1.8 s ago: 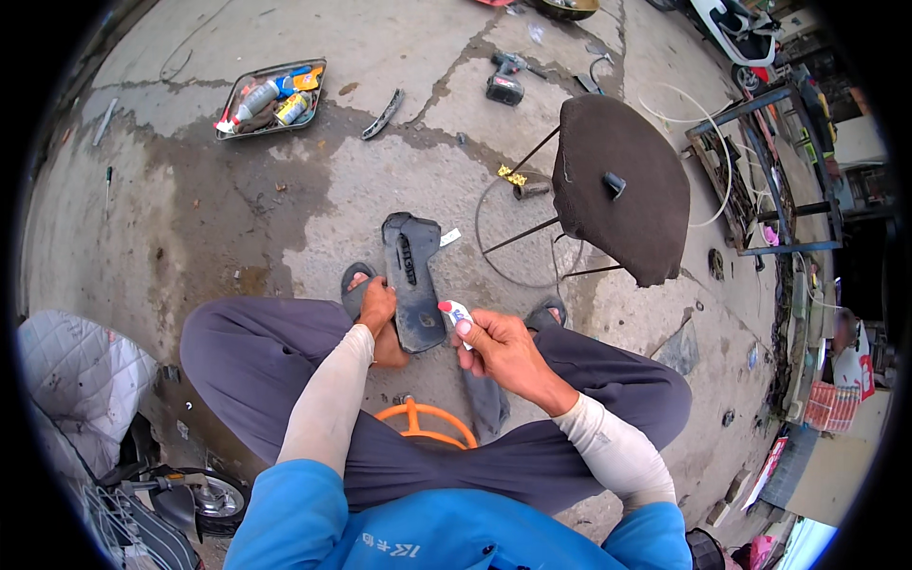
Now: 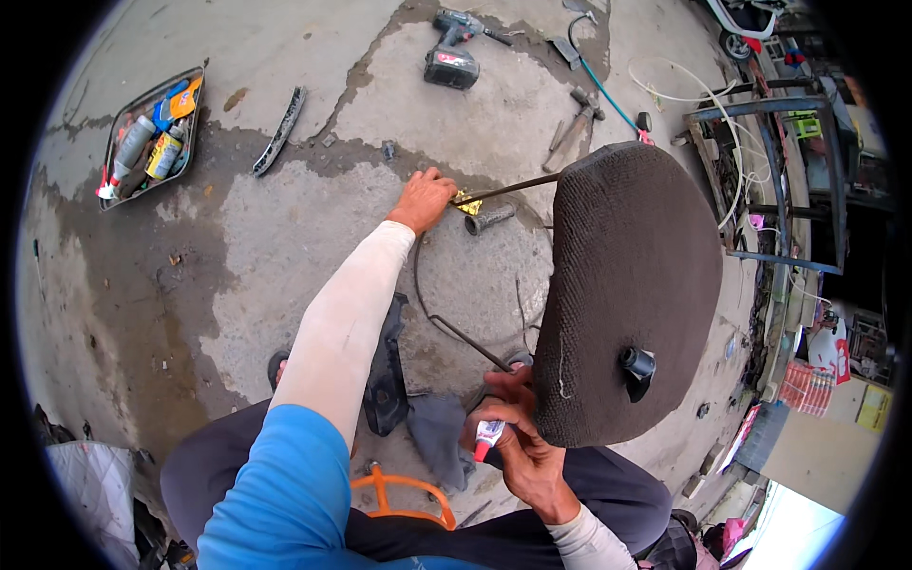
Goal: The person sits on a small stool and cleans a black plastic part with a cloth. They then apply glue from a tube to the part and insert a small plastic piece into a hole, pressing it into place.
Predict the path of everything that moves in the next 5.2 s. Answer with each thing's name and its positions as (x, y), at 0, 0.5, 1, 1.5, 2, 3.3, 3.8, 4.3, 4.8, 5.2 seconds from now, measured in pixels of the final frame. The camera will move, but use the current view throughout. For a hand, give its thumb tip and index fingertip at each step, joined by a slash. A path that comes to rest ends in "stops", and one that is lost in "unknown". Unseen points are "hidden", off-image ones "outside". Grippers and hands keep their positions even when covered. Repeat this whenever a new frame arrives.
glue tube with red cap: (487, 435) (504, 458) (497, 450) (488, 416) (497, 424) (494, 492) (481, 486) (473, 484) stops
small yellow plastic spreader: (466, 202) (464, 212) (433, 189) (413, 229) (446, 295) (435, 293) stops
left hand: (441, 197)/(452, 192) (442, 203)/(440, 201) (418, 203)/(416, 200) (386, 227)/(412, 216) (427, 295)/(422, 272) (485, 504)/(487, 475) (455, 493)/(453, 473) (449, 492)/(445, 476) stops
right hand: (486, 429)/(474, 418) (503, 444)/(493, 438) (500, 442)/(491, 434) (490, 424)/(486, 409) (496, 436)/(475, 428) (494, 494)/(470, 498) (490, 492)/(464, 489) (484, 494)/(474, 490) (474, 495)/(453, 491) (472, 491)/(463, 485)

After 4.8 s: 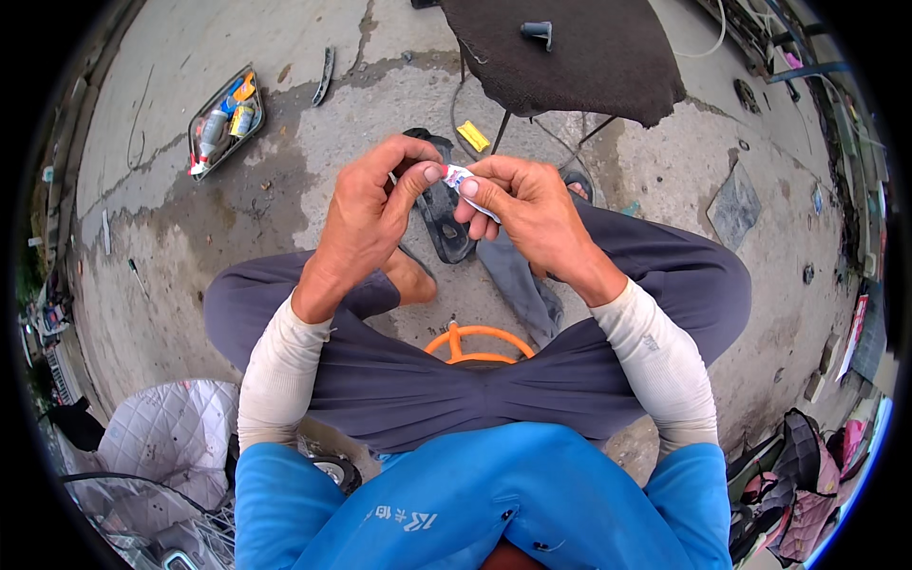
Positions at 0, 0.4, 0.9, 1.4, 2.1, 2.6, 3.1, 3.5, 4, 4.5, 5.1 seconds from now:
glue tube with red cap: (459, 180) (462, 180) (458, 180) (456, 183) (446, 221) (472, 222) (450, 218) (476, 230) (487, 232) stops
left hand: (434, 168)/(433, 164) (435, 175)/(434, 169) (435, 172)/(432, 168) (439, 183)/(435, 169) (430, 214)/(413, 221) (456, 222)/(448, 226) (435, 211)/(429, 217) (415, 198)/(406, 223) (388, 199)/(381, 232) stops
right hand: (462, 176)/(455, 194) (467, 183)/(470, 198) (462, 178)/(452, 190) (456, 188)/(456, 204) (449, 228)/(451, 233) (474, 225)/(470, 227) (450, 222)/(450, 227) (474, 233)/(479, 236) (484, 229)/(493, 231) stops

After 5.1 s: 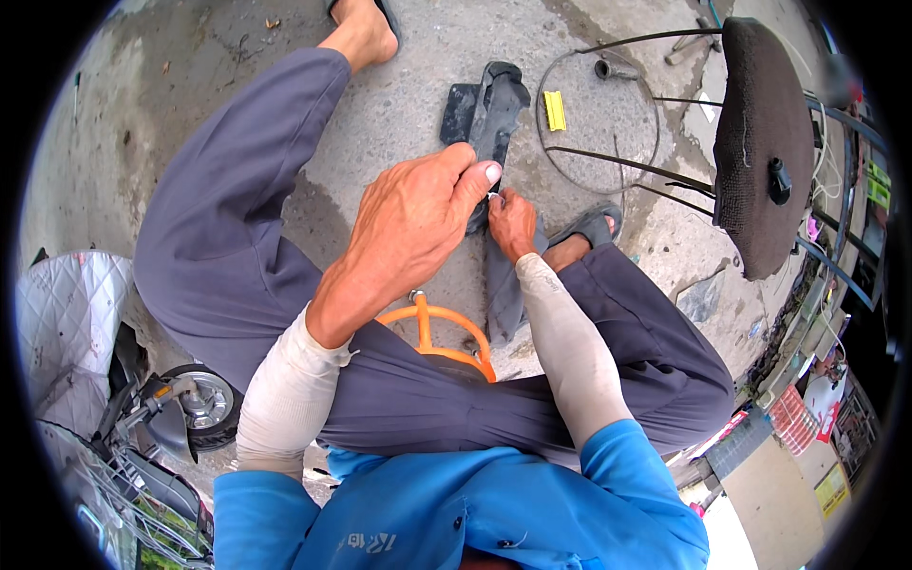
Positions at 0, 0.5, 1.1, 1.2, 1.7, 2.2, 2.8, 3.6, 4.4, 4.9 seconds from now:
glue tube with red cap: (497, 198) (498, 198) (503, 198) (504, 198) (503, 198) (506, 205) (547, 279) (564, 301) (577, 319) (583, 192)
left hand: (495, 167)/(443, 192) (494, 168)/(443, 190) (498, 170)/(445, 193) (497, 170)/(446, 193) (499, 169)/(455, 185) (484, 175)/(485, 155) (507, 194)/(502, 198) (508, 224)/(511, 221) (515, 250)/(528, 243) (488, 223)/(496, 207)
right hand: (495, 194)/(499, 200) (494, 194)/(497, 199) (494, 193)/(498, 197) (494, 194)/(499, 199) (493, 194)/(499, 199) (506, 200)/(508, 201) (523, 225)/(520, 213) (529, 232)/(516, 233) (527, 232)/(519, 239) (564, 177)/(556, 176)

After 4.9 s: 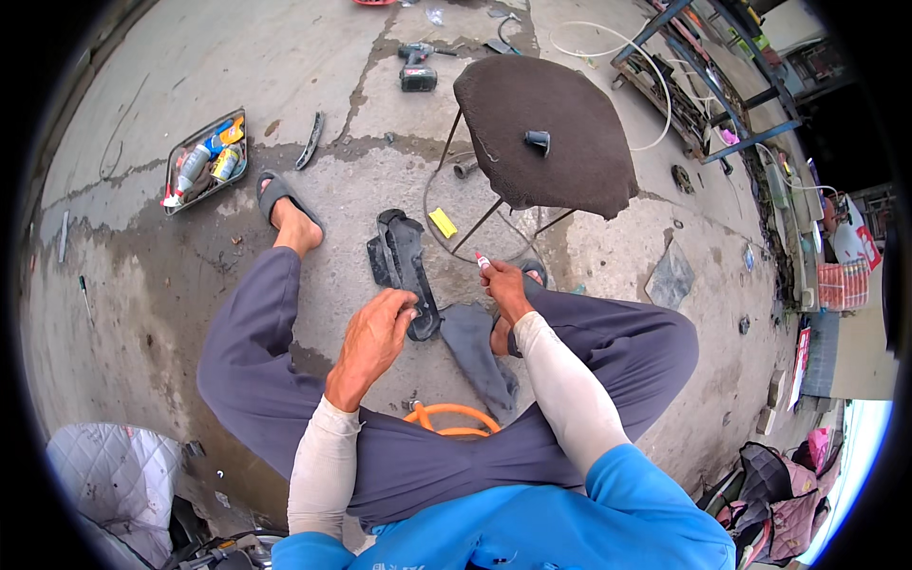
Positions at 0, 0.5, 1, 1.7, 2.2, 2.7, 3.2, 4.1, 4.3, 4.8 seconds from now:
black plastic cover part: (405, 271) (405, 271) (405, 271) (404, 283) (368, 297) (385, 286) (399, 277) (392, 266) stops
glue tube with red cap: (484, 264) (487, 262) (465, 258) stops
glue tube with blue cap: hidden hidden hidden hidden (404, 238) (416, 245) (450, 278) (454, 316) (447, 324) (446, 330)
left hand: (411, 313)/(410, 300) (381, 303)/(379, 292) (388, 307)/(378, 303) (396, 305)/(380, 305) (363, 319)/(349, 324) (381, 308)/(365, 307) (394, 290)/(377, 278) (428, 320)/(429, 309) (429, 326)/(429, 314) (429, 328)/(417, 328)
right hand: (482, 264)/(479, 267) (486, 270)/(487, 262) (485, 275)/(487, 268) (474, 288)/(474, 288) (423, 264)/(419, 256) (422, 252)/(425, 246) (455, 284)/(452, 286) (455, 319)/(452, 329) (452, 322)/(451, 335) (446, 332)/(447, 340)

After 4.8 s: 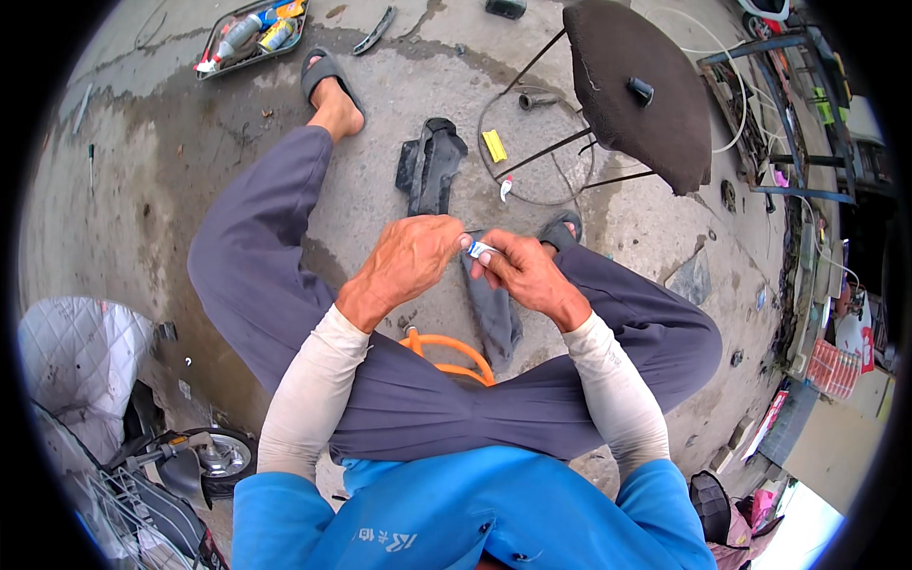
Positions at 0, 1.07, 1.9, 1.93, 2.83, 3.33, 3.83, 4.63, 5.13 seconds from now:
glue tube with blue cap: (479, 251) (458, 236) (453, 239) (453, 239) (452, 240) hidden hidden (461, 220) (450, 219)
left hand: (460, 243)/(447, 240) (410, 183)/(396, 222) (396, 181)/(383, 217) (396, 181)/(383, 217) (401, 182)/(383, 220) (402, 181)/(386, 216) (401, 193)/(394, 188) (414, 206)/(414, 198) (429, 214)/(424, 213)
right hand: (477, 253)/(474, 264) (456, 235)/(464, 242) (451, 237)/(457, 242) (451, 237)/(457, 242) (448, 239)/(456, 243) (446, 241)/(457, 244) (451, 243)/(458, 243) (457, 222)/(451, 224) (453, 226)/(450, 221)

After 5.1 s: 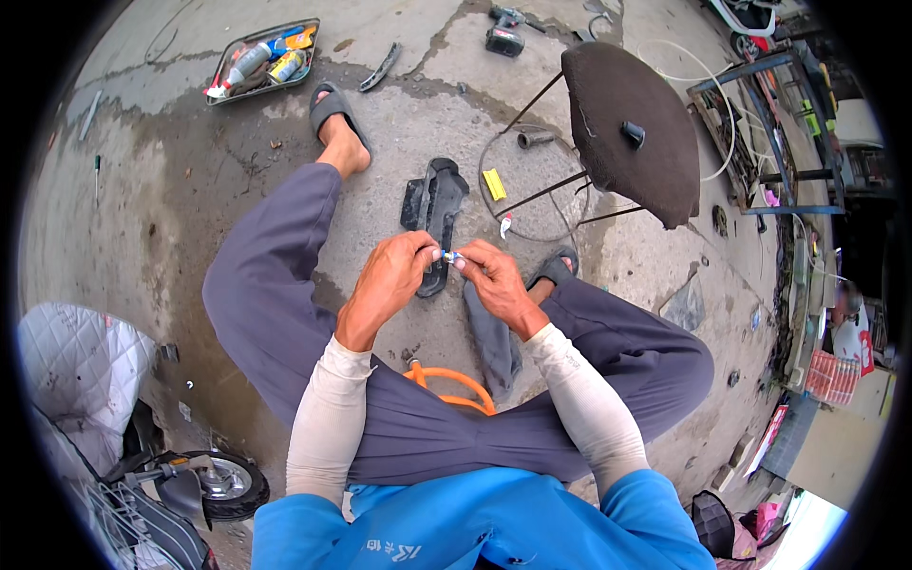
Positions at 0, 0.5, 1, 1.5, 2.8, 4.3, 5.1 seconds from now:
black plastic cover part: (436, 217) (436, 217) (436, 217) (436, 217) (424, 225) (441, 118) (443, 127)
glue tube with blue cap: (455, 258) (463, 267) (472, 282) (475, 282) (516, 240) (455, 190) (445, 214)
left hand: (435, 253)/(430, 252) (447, 264)/(449, 254) (455, 259)/(458, 256) (458, 258)/(462, 256) (414, 277)/(397, 266) (358, 176)/(344, 169) (364, 185)/(348, 183)
right hand: (457, 264)/(453, 259) (464, 264)/(456, 274) (466, 264)/(459, 270) (472, 260)/(461, 268) (528, 239)/(533, 215) (483, 198)/(480, 177) (477, 220)/(466, 206)

